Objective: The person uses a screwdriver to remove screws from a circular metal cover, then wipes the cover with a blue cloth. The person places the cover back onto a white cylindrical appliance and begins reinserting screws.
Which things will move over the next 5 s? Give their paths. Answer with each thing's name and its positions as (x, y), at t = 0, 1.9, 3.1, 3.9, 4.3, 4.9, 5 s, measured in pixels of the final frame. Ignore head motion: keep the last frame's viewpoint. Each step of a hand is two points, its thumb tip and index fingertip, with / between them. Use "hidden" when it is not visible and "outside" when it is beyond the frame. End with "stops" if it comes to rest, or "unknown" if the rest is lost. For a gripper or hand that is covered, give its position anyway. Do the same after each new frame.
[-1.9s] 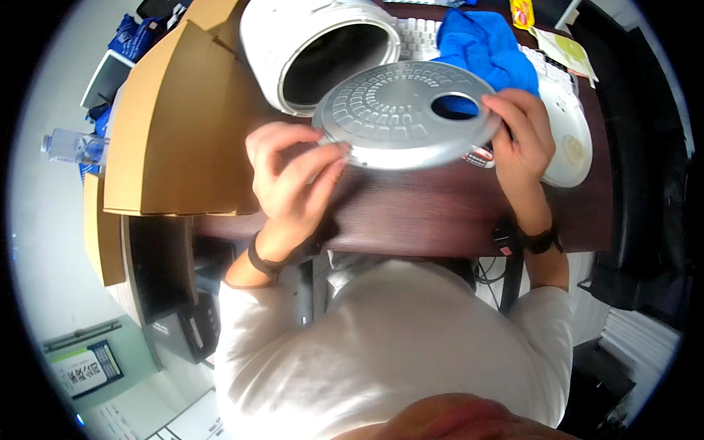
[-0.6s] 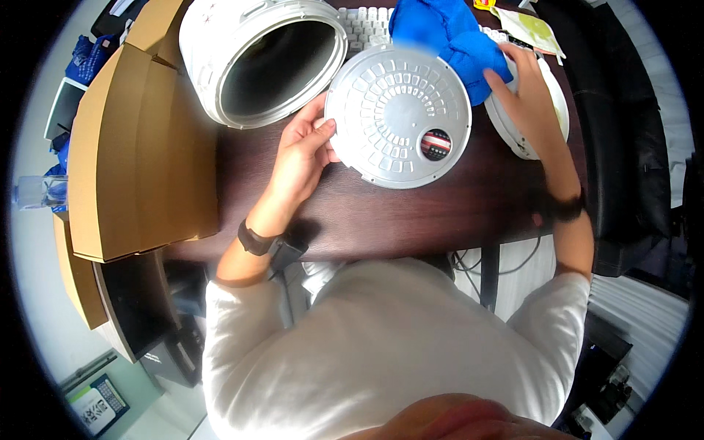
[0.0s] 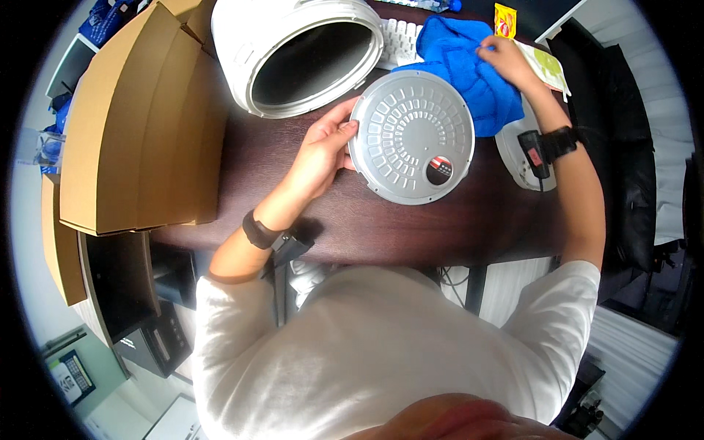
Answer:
round metal cover with hole: (411, 136) (401, 156) (406, 166) (399, 196) (398, 207) (401, 212) (400, 212)
blue cloth: (473, 70) hidden (446, 189) (428, 193) (425, 203) (437, 210) (439, 212)
left hand: (356, 121)/(368, 102) (378, 135)/(384, 117) (394, 157)/(395, 139) (404, 174)/(406, 154) (405, 181)/(411, 160) (407, 183)/(414, 165) (406, 182)/(413, 166)

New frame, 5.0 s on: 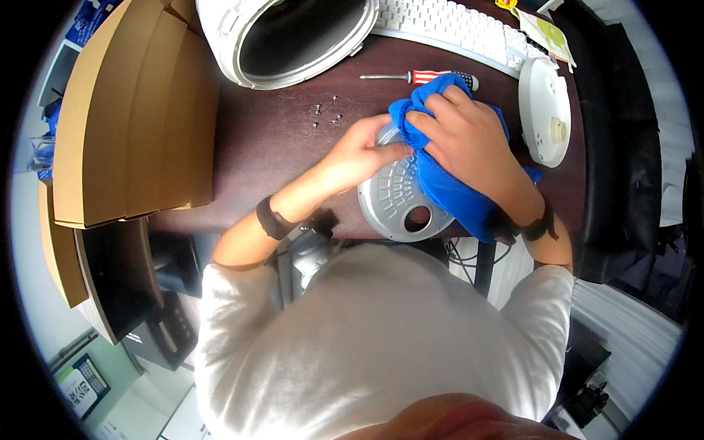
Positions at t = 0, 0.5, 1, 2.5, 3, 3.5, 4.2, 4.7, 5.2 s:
round metal cover with hole: (407, 183) (408, 154) (406, 168) (414, 166) (411, 169) (411, 162) (406, 170) (404, 175) (403, 179)
blue cloth: (451, 178) (479, 187) (475, 187) (469, 179) (469, 179) (494, 186) (467, 181) (463, 182) (458, 188)
left hand: (413, 150)/(419, 133) (399, 133)/(404, 115) (386, 127)/(392, 124) (400, 138)/(400, 125) (405, 143)/(405, 128) (399, 138)/(400, 122) (403, 142)/(406, 127) (404, 143)/(406, 127) (405, 148)/(408, 131)
right hand: (434, 139)/(422, 118) (476, 140)/(478, 119) (467, 133)/(469, 108) (447, 131)/(449, 110) (442, 105)/(442, 85) (477, 129)/(473, 117) (431, 107)/(446, 97) (432, 124)/(430, 109) (426, 130)/(422, 121)

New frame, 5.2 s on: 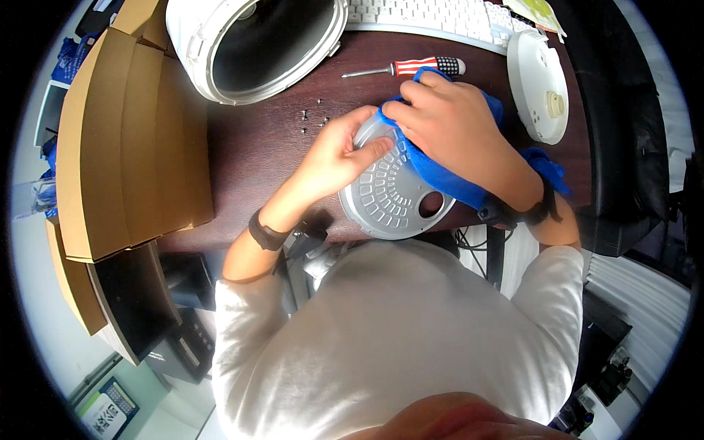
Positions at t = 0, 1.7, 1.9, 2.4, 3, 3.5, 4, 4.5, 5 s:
round metal cover with hole: (396, 176) (393, 165) (393, 161) (384, 122) (360, 83) (360, 84) (356, 86) (353, 81) (351, 82)
blue cloth: (453, 178) (477, 183) (473, 181) (479, 181) (500, 174) (499, 166) (504, 160) (498, 160) (498, 156)
left hand: (394, 144)/(395, 126) (387, 139)/(387, 120) (383, 137)/(385, 121) (359, 107)/(353, 85) (311, 98)/(299, 77) (308, 100)/(297, 81) (303, 100)/(292, 81) (300, 99)/(288, 78) (297, 99)/(285, 78)
right hand: (413, 123)/(408, 114) (453, 120)/(455, 112) (445, 112)/(450, 104) (455, 109)/(461, 101) (430, 120)/(440, 116) (417, 122)/(431, 120) (433, 99)/(445, 97) (402, 138)/(413, 135) (409, 125)/(422, 123)

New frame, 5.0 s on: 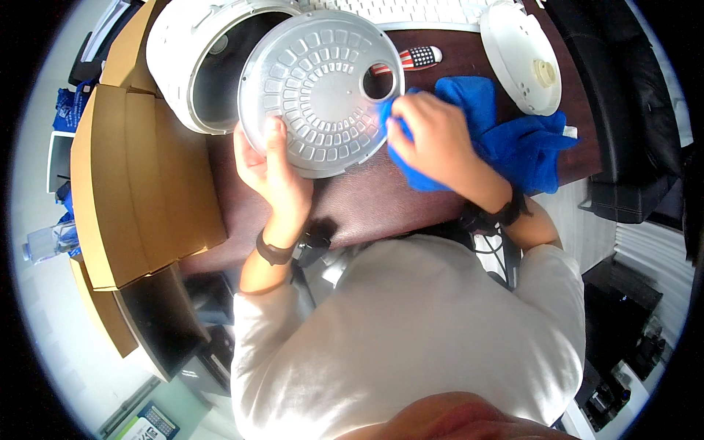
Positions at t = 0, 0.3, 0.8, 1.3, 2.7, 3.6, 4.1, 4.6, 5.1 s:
round metal cover with hole: (321, 93) (323, 81) (341, 90) (349, 125) (368, 155) (370, 165) (363, 156) (358, 145) (334, 102)
blue cloth: (486, 137) (488, 141) (482, 147) (502, 144) (471, 158) (468, 158) (500, 141) stops
left hand: (273, 121)/(261, 103) (277, 116)/(264, 96) (276, 116)/(291, 97) (310, 123)/(310, 103) (348, 153)/(351, 136) (360, 156)/(362, 132) (348, 148)/(349, 122) (339, 139)/(336, 117) (294, 116)/(281, 95)
right hand: (390, 123)/(402, 118) (408, 96)/(417, 91) (430, 83)/(420, 88) (423, 94)/(433, 79) (405, 99)/(404, 76) (419, 108)/(423, 98) (429, 112)/(428, 101) (425, 110)/(427, 102) (422, 110)/(427, 107)

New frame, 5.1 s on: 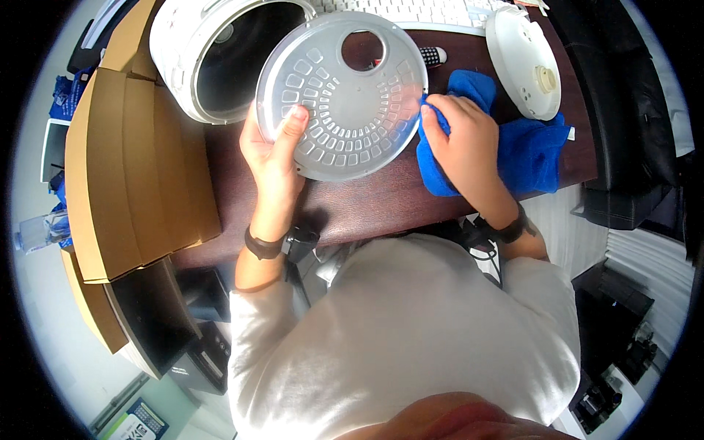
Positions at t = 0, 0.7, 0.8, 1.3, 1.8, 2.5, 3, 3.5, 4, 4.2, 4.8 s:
round metal cover with hole: (342, 96) (350, 92) (348, 91) (346, 90) (332, 84) (307, 78) (290, 76) (300, 61) (338, 61) (347, 73) (353, 67)
blue cloth: (504, 143) (509, 146) (509, 147) (509, 145) (491, 145) (470, 149) (459, 149) (449, 161) (432, 168) stops
left hand: (301, 108)/(288, 87) (314, 128)/(286, 109) (312, 127)/(287, 109) (312, 137)/(286, 120) (299, 126)/(273, 108) (270, 123)/(243, 103) (251, 125)/(225, 107) (284, 128)/(275, 83) (324, 127)/(324, 85) (337, 143)/(337, 90) (334, 134)/(336, 104)
right hand: (427, 109)/(432, 106) (440, 99)/(450, 93) (441, 99)/(451, 95) (432, 99)/(444, 92) (411, 103)/(421, 100) (388, 109)/(398, 107) (365, 123)/(374, 124) (382, 105)/(374, 110) (362, 128)/(353, 140) (392, 105)/(376, 118) (377, 127)/(363, 135)

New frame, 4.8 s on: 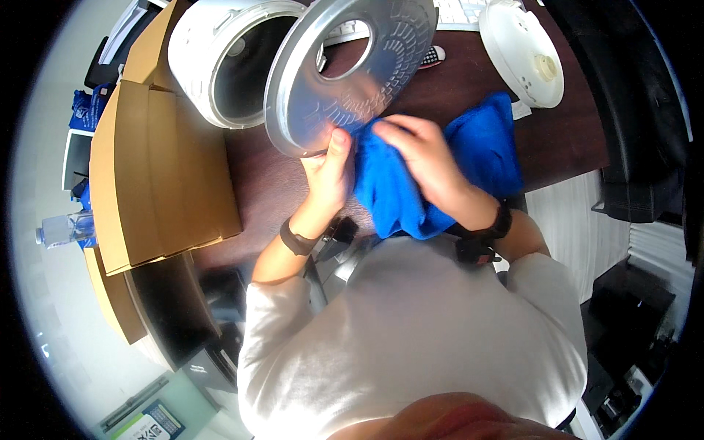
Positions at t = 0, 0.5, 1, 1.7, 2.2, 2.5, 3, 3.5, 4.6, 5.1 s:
round metal cover with hole: (350, 70) (237, 79) (267, 84) (340, 74) (275, 73) (272, 77) (268, 73) (271, 69) (278, 55) (257, 60)
blue cloth: (440, 165) (481, 121) (432, 124) stops
left hand: (336, 132)/(338, 105) (245, 127)/(220, 97) (266, 121)/(272, 121) (396, 160)/(357, 86) (230, 110)/(208, 100) (228, 116)/(217, 112) (230, 110)/(218, 110) (232, 110)/(215, 115) (232, 117)/(232, 108) (219, 129)/(210, 123)
right hand: (378, 125)/(368, 133) (485, 46)/(484, 41) (388, 101)/(390, 48) (400, 58)/(396, 35) (325, 16)/(317, 4) (319, 29)/(315, 19) (311, 21)/(308, 11) (326, 15)/(328, 5) (348, 6)/(336, 18) (325, 20)/(329, 23)

